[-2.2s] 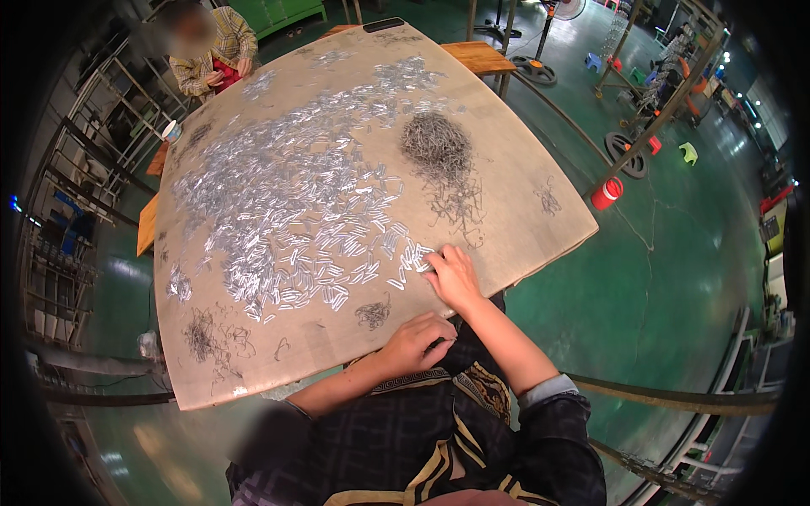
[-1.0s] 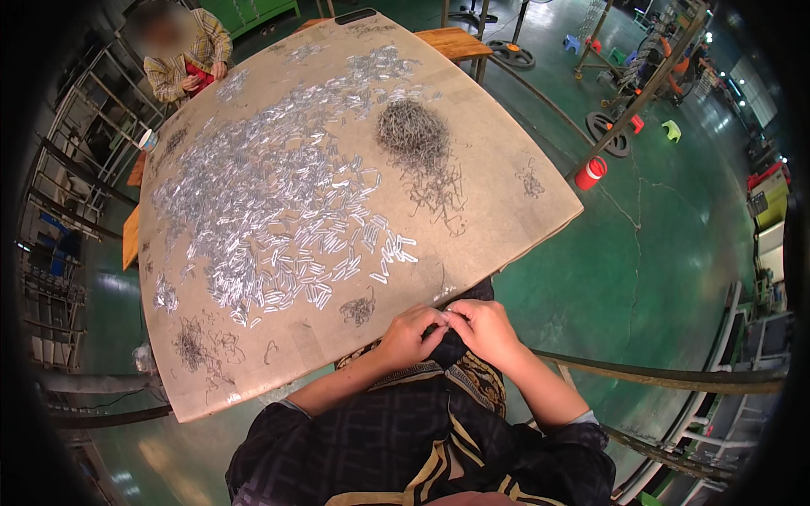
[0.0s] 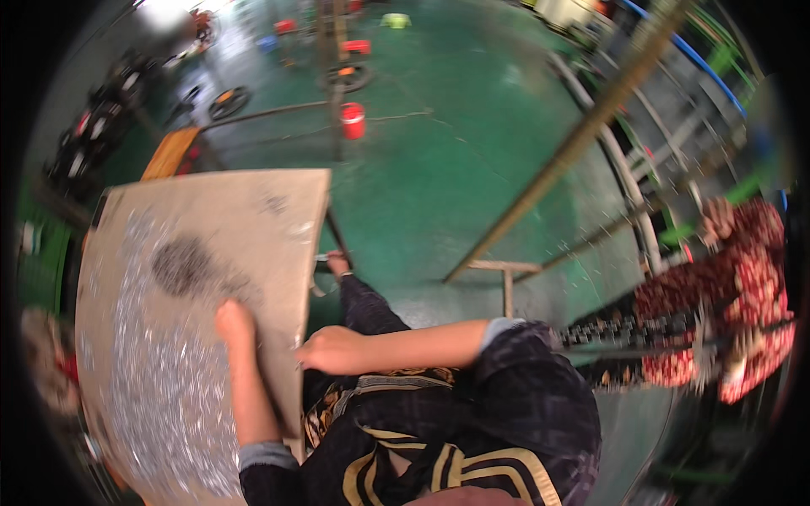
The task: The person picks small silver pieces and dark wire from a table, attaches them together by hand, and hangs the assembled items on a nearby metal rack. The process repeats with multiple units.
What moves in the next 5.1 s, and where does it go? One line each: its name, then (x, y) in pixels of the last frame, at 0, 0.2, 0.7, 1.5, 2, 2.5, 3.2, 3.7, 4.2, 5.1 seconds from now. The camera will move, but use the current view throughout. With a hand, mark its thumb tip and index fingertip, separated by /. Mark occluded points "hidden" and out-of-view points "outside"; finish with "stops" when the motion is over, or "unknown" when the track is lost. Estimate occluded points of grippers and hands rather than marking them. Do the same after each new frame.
small silver piece: hidden hidden hidden hidden hidden hidden hidden hidden (249, 338) (296, 351)
left hand: (239, 303)/(237, 304) (232, 285)/(234, 291) (229, 290)/(230, 294) (225, 285)/(224, 290) (231, 310)/(231, 311) (302, 363)/(299, 361) (303, 366)/(300, 364) (306, 377)/(303, 376) (304, 378)/(302, 377) (305, 364)/(299, 362)
right hand: (308, 367)/(313, 359) (307, 366)/(313, 357) (297, 373)/(299, 364) (292, 367)/(292, 362) (300, 366)/(300, 362) (317, 362)/(323, 353) (317, 365)/(319, 358) (268, 350)/(264, 342) (263, 348)/(263, 344) (303, 351)/(297, 346)

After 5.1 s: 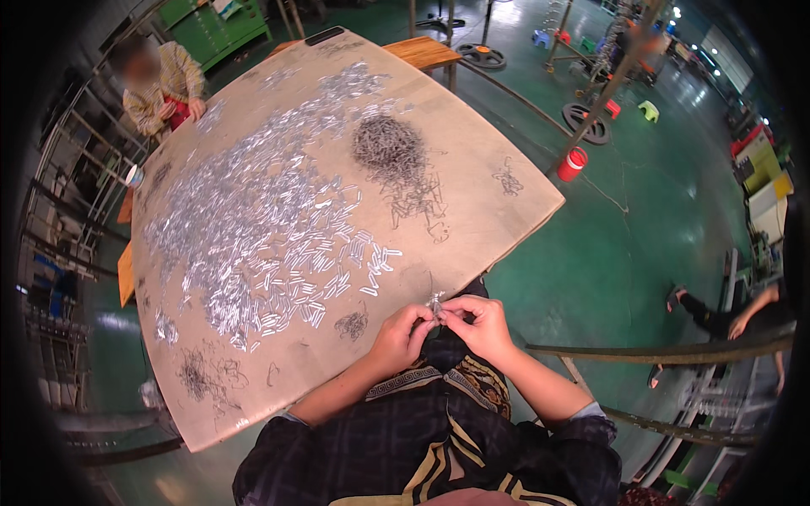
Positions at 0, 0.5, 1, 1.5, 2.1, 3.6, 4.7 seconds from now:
left hand: (430, 323)/(428, 317) (421, 315)/(421, 299) (412, 277)/(408, 267) (431, 237)/(429, 234) (436, 241)/(432, 237) (423, 330)/(425, 325) (422, 320)/(421, 316)

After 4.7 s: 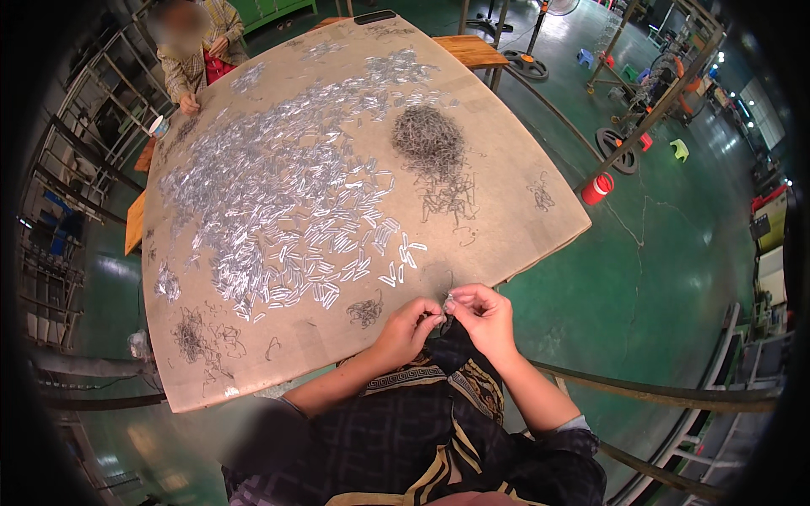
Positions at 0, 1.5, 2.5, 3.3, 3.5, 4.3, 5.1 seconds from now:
small silver piece: (449, 300) hidden (458, 313) hidden hidden hidden hidden
dark wire hook: (466, 238) (461, 226) (460, 302) hidden hidden hidden hidden
small silver piece: hidden hidden (414, 279) (414, 279) (421, 279) (455, 302) (461, 313)
left hand: (436, 319)/(436, 315) (471, 249)/(468, 249) (451, 313)/(451, 307) (451, 337)/(449, 333) (451, 337)/(449, 333) (450, 322)/(445, 315) (457, 222)/(456, 219)

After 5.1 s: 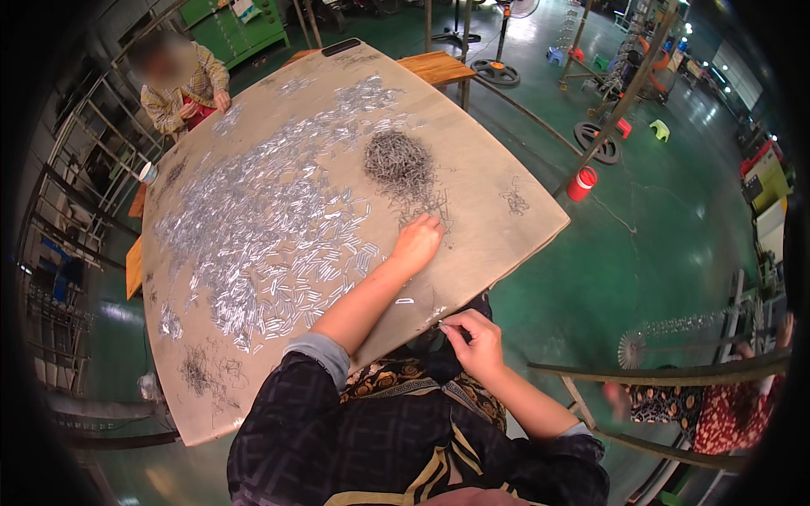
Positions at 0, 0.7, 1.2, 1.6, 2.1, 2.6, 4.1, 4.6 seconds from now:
dark wire hook: hidden (433, 288) (436, 310) hidden hidden hidden hidden hidden
small silver piece: (405, 301) (405, 301) (405, 301) (405, 301) (406, 301) (434, 315) (440, 330) (440, 321)
left hand: (436, 238)/(434, 235) (427, 279)/(428, 278) (433, 322)/(434, 316) (420, 341)/(423, 340) (417, 343)/(420, 343) (425, 334)/(423, 330) (422, 253)/(420, 254) (417, 285)/(416, 283)
right hand: (445, 327)/(447, 322) (447, 322)/(449, 318) (441, 328)/(443, 322) (425, 316)/(422, 305) (409, 304)/(408, 300) (435, 318)/(435, 314) (443, 335)/(446, 330) (444, 326)/(448, 322)

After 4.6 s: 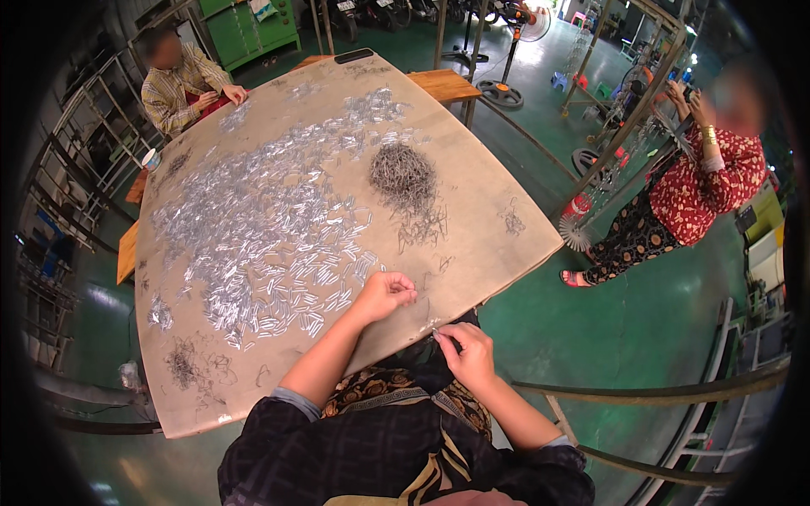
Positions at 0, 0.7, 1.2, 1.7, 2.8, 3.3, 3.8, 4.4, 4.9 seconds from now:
chain of wire hooks and silver pieces: (434, 334) (427, 343) (421, 353) (420, 344) (425, 348) (425, 349) (432, 343) (430, 346) (428, 350)
dark wire hook: (424, 295) (424, 328) hidden hidden hidden hidden hidden hidden hidden
small silver piece: hidden (400, 285) (398, 285) (416, 303) (422, 341) (424, 343) (435, 337) hidden hidden
dark wire hook: hidden hidden hidden hidden hidden hidden (427, 299) (428, 335) hidden
left hand: (413, 295)/(412, 293) (421, 339)/(421, 334) (415, 351)/(414, 347) (416, 344)/(414, 341) (420, 314)/(426, 307) (427, 282)/(425, 280) (424, 302)/(423, 299) (424, 343)/(425, 340) (417, 353)/(421, 347)
right hand: (439, 335)/(442, 332) (434, 344)/(436, 339) (407, 289)/(405, 282) (420, 311)/(421, 306) (432, 350)/(434, 347) (432, 351)/(434, 348) (439, 346)/(441, 342) (436, 346)/(437, 341) (424, 317)/(427, 313)

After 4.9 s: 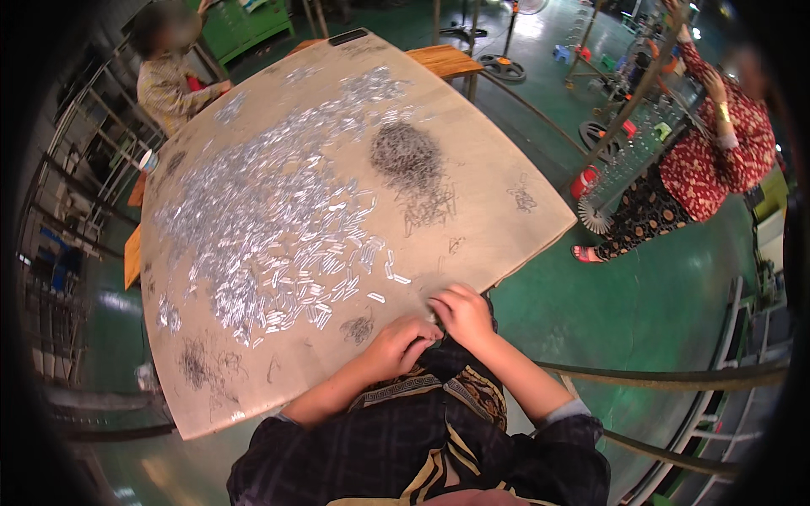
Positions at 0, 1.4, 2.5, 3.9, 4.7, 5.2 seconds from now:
small silver piece: (401, 280) (447, 316) (448, 321) hidden hidden hidden
dark wire hook: hidden (438, 265) (442, 256) (444, 315) hidden hidden
small silver piece: (389, 271) (389, 271) (389, 271) (389, 271) (389, 271) (414, 282)
left hand: (428, 341)/(431, 335) (439, 333)/(438, 328) (432, 277)/(437, 266) (441, 319)/(441, 316) (431, 337)/(431, 334) (434, 338)/(434, 334)
right hand: (434, 303)/(437, 299) (452, 324)/(451, 317) (452, 328)/(452, 321) (453, 328)/(452, 321) (389, 277)/(396, 269) (396, 275)/(397, 272)

